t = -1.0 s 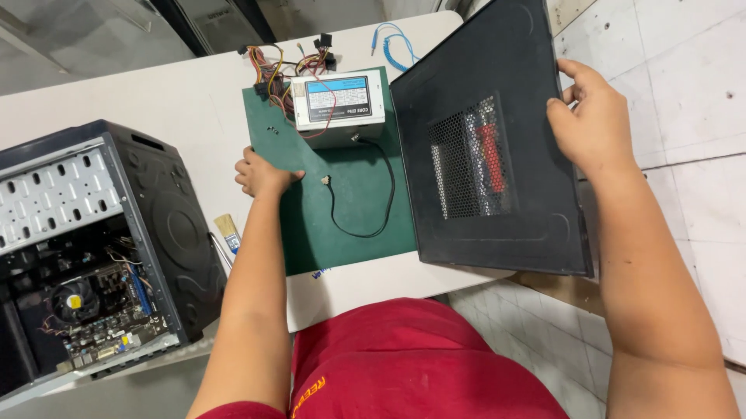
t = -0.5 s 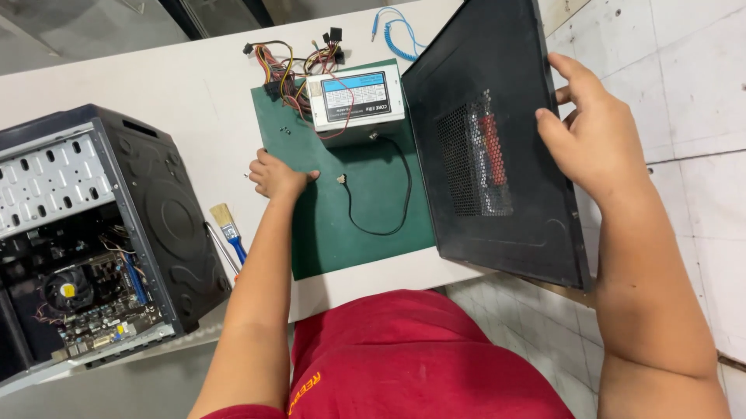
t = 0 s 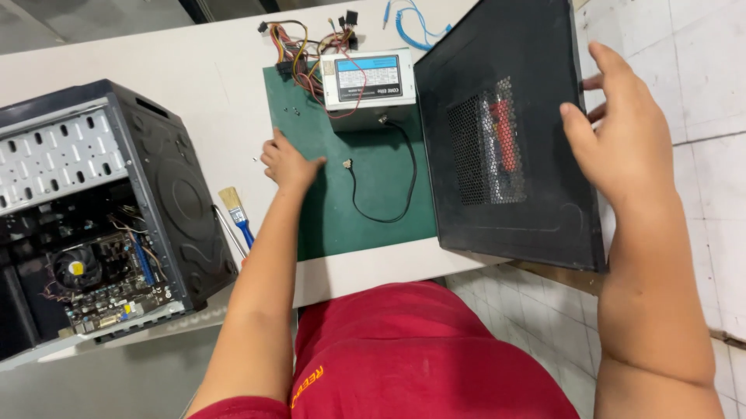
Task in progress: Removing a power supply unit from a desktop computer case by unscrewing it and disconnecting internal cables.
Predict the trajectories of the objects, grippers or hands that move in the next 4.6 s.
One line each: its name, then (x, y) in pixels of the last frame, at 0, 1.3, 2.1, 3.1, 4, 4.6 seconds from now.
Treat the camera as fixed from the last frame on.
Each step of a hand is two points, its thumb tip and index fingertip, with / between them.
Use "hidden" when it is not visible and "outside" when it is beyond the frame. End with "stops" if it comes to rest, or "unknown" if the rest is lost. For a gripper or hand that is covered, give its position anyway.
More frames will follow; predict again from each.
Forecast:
black SATA data cable: (409, 204) (410, 233) (465, 124) (419, 54) hidden hidden
open black desktop computer case: (99, 221) (99, 221) (99, 221) (99, 221) (132, 202) (98, 214)
left hand: (326, 162)/(279, 133) (373, 202)/(373, 195) (394, 194)/(388, 162) (307, 275)/(305, 254) outside outside
right hand: (568, 114)/(591, 51) (403, 193)/(416, 157) (448, 90)/(450, 84) (440, 62)/(443, 45) (150, 237)/(146, 176) (171, 232)/(156, 178)

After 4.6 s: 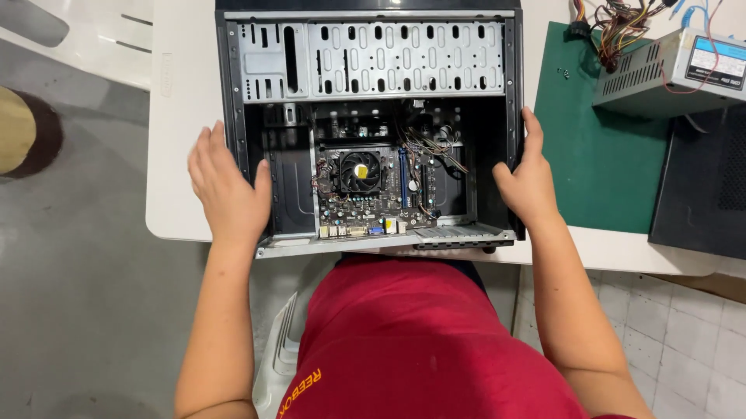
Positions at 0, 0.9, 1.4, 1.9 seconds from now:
left hand: (263, 163)/(223, 126) (353, 154)/(348, 158) (339, 145)/(332, 151) (325, 145)/(312, 141)
right hand: (503, 167)/(527, 111) (450, 136)/(452, 134) (415, 150)/(423, 140) (422, 159)/(420, 158)

